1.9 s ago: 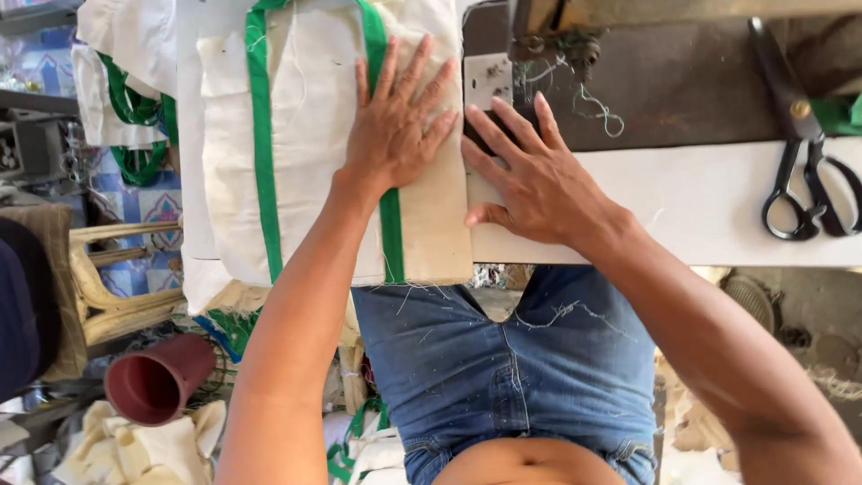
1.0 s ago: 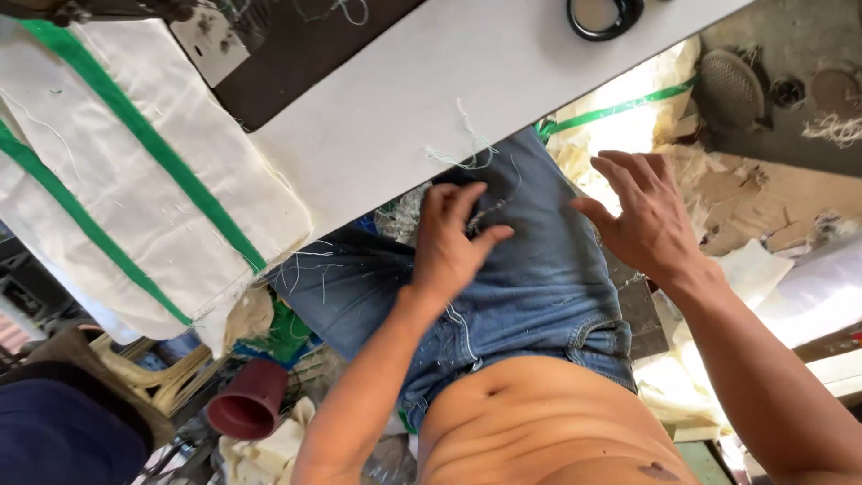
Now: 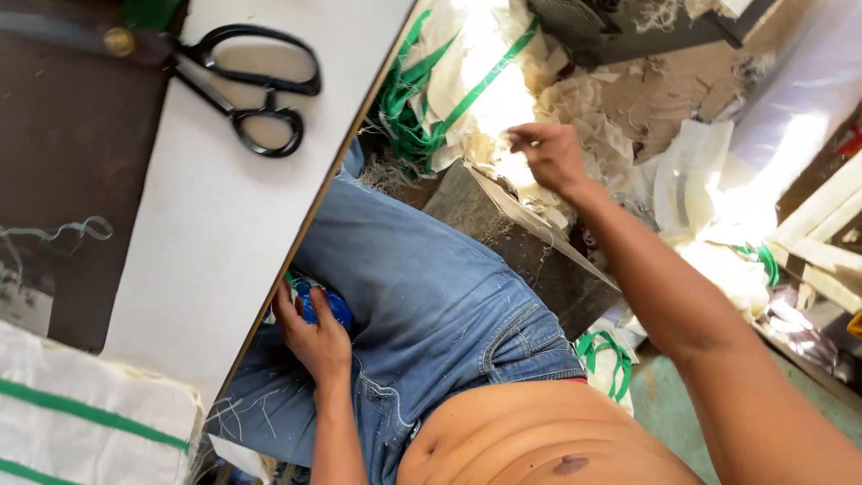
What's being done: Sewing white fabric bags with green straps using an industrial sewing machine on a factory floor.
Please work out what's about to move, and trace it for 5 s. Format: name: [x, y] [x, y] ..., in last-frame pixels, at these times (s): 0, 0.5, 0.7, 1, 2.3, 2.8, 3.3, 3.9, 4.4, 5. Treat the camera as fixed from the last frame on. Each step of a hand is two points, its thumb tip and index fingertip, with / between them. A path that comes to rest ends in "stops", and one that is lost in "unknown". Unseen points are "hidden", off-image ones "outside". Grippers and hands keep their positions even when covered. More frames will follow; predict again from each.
frayed cream fabric strip: hidden hidden [537, 158] [524, 164] [405, 274] [298, 424] [460, 316] [392, 407] [404, 428] [338, 391]
left hand: [318, 287]/[280, 276] [404, 267]/[353, 215] [407, 253]/[360, 204] [411, 249]/[363, 201] [355, 282]/[347, 281] outside/[303, 464] outside/[447, 467] [418, 455]/[332, 323] [422, 457]/[428, 326] [289, 449]/[301, 357]
right hand: [508, 143]/[503, 146] [559, 188]/[552, 172] [545, 149]/[551, 134] [524, 150]/[523, 155] [563, 143]/[586, 145] [407, 396]/[331, 335] [536, 111]/[531, 118] [342, 304]/[353, 295] outside/[315, 307] [521, 70]/[534, 56]

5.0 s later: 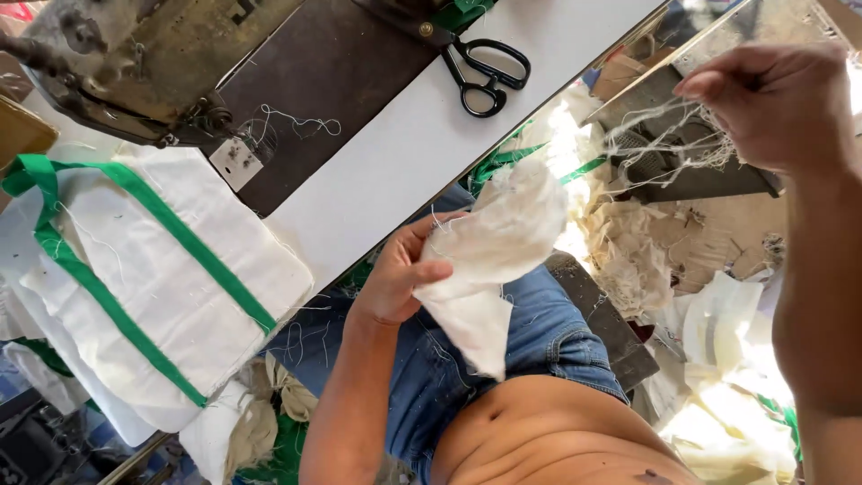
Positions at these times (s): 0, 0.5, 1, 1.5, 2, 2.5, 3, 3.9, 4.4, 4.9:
frayed cream fabric strip: [492, 249] [448, 298] [502, 242] [513, 261] [493, 219] [435, 273] [393, 404] outside [240, 234] [226, 247]
left hand: [451, 269]/[471, 220] [430, 272]/[474, 240] [501, 288]/[465, 204] [537, 279]/[477, 264] [510, 219]/[499, 191] [406, 246]/[388, 257] [350, 329]/[415, 220] outside [242, 167]/[242, 175] [246, 172]/[234, 166]
right hand: [685, 78]/[690, 79] [488, 254]/[459, 229] [585, 180]/[586, 201] [660, 119]/[653, 93] [518, 229]/[539, 206] [499, 237]/[483, 230] [501, 292]/[464, 310] outside [282, 200]/[283, 200] [271, 164]/[250, 143]

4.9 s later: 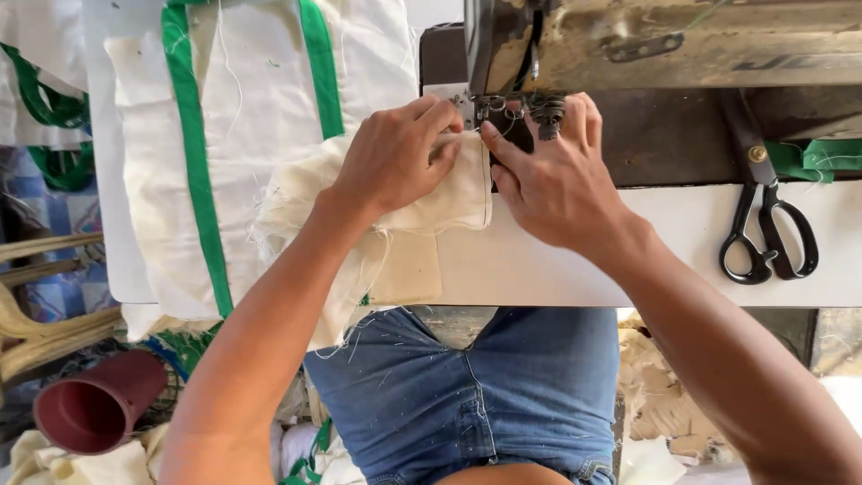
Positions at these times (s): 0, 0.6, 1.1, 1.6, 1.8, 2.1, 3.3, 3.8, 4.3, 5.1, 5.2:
frayed cream fabric strip: [377, 202] [372, 188] [374, 174] [351, 169] [348, 166] [347, 168] [352, 168] [352, 172] [345, 157] [372, 176] [371, 162]
left hand: [453, 142]/[452, 131] [460, 120]/[453, 109] [461, 120]/[454, 109] [484, 180]/[480, 143] [484, 179]/[480, 142] [483, 179]/[483, 143] [486, 178]/[487, 145] [485, 181]/[486, 147] [483, 178]/[484, 143] [474, 237]/[479, 199] [473, 239]/[480, 196]
right hand: [495, 162]/[486, 121] [513, 140]/[547, 135] [517, 139]/[588, 176] [497, 174]/[504, 115] [499, 168]/[506, 114] [499, 151]/[557, 156] [796, 191]/[805, 257] unknown

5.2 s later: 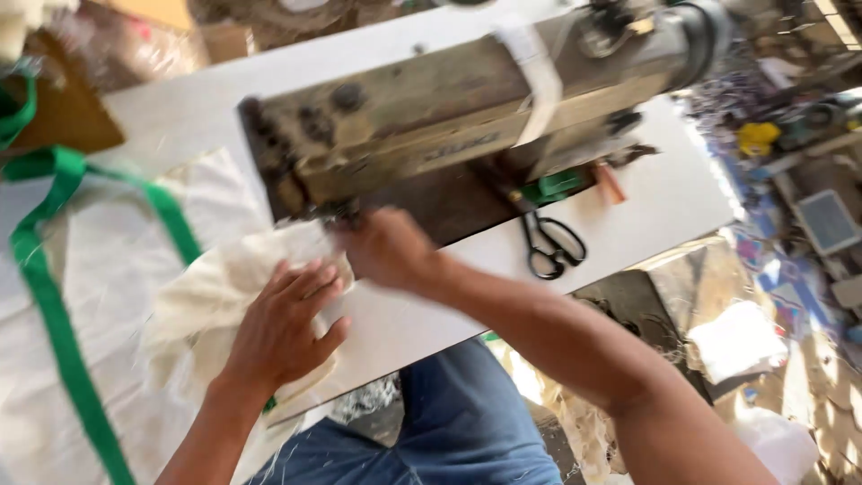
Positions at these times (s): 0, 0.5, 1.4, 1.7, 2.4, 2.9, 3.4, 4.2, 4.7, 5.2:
frayed cream fabric strip: [236, 290] [233, 293] [220, 296] [221, 293] [204, 273] [201, 274] [194, 263] [194, 263] [201, 272] [200, 270]
left hand: [346, 321]/[340, 285] [344, 318]/[345, 278] [327, 307]/[335, 272] [328, 315]/[335, 280] [313, 280]/[317, 242] [316, 273]/[321, 240] [307, 271]/[313, 234] [303, 269]/[310, 235] [129, 327]/[106, 323] [166, 299]/[111, 272]
right hand: [343, 233]/[347, 236] [474, 300]/[500, 299] [359, 336]/[338, 277] [357, 330]/[337, 273] [372, 290]/[355, 229] unknown

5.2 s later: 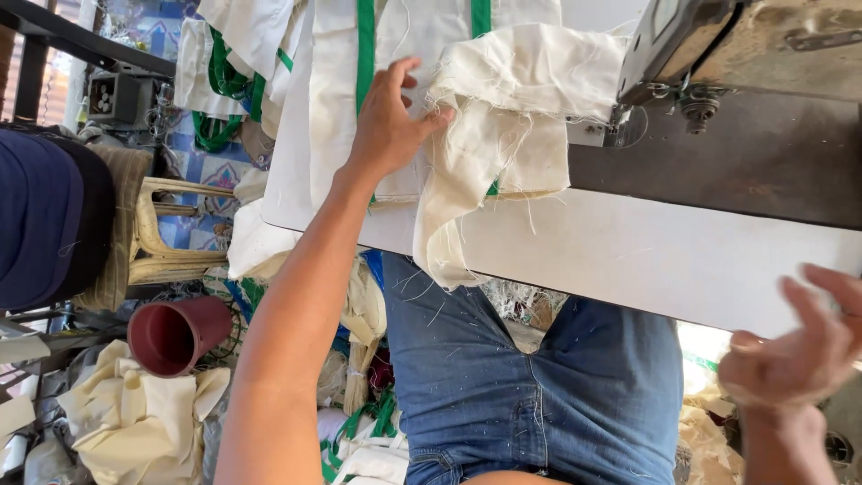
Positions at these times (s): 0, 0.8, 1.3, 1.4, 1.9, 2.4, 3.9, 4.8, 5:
frayed cream fabric strip: [492, 101] [486, 109] [486, 109] [486, 109] [464, 109] hidden [535, 76] stops
cream fabric piece: hidden hidden hidden hidden hidden hidden [618, 191] [659, 256] [621, 222]
left hand: [453, 113]/[425, 67] [118, 214]/[114, 213] [342, 253]/[325, 263] [406, 208]/[377, 214] [373, 148]/[392, 139] unknown
right hand: [756, 335]/[791, 282] [663, 301]/[693, 254] [658, 300]/[690, 252] [664, 298]/[694, 253] [650, 295]/[680, 250] [646, 288]/[679, 248] [714, 230]/[724, 238] [695, 249]/[706, 259] [672, 202]/[689, 206]

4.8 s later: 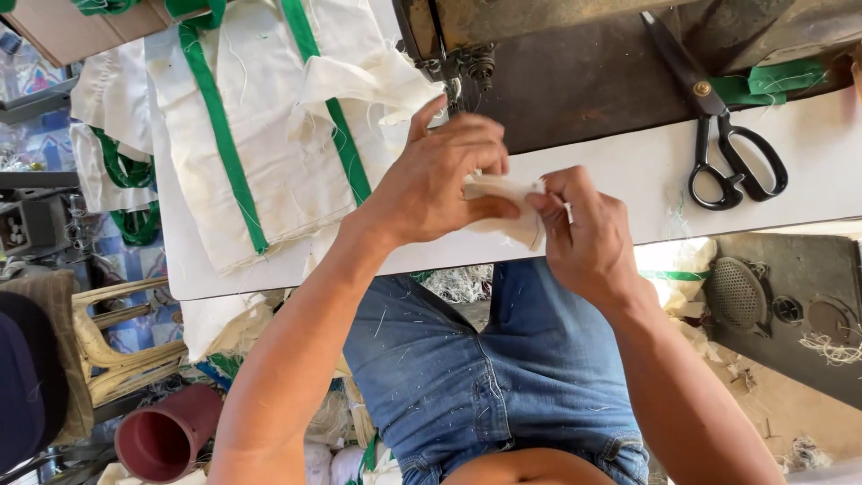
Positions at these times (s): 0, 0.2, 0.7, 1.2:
cream fabric piece: [505, 209] [472, 188] [432, 170] [421, 189]
left hand: [523, 217]/[489, 186] [476, 159]/[459, 158] [437, 128]/[423, 126] [444, 142]/[446, 122]
right hand: [534, 192]/[546, 197] [506, 156]/[522, 153] [458, 176]/[459, 151] [448, 170]/[456, 136]

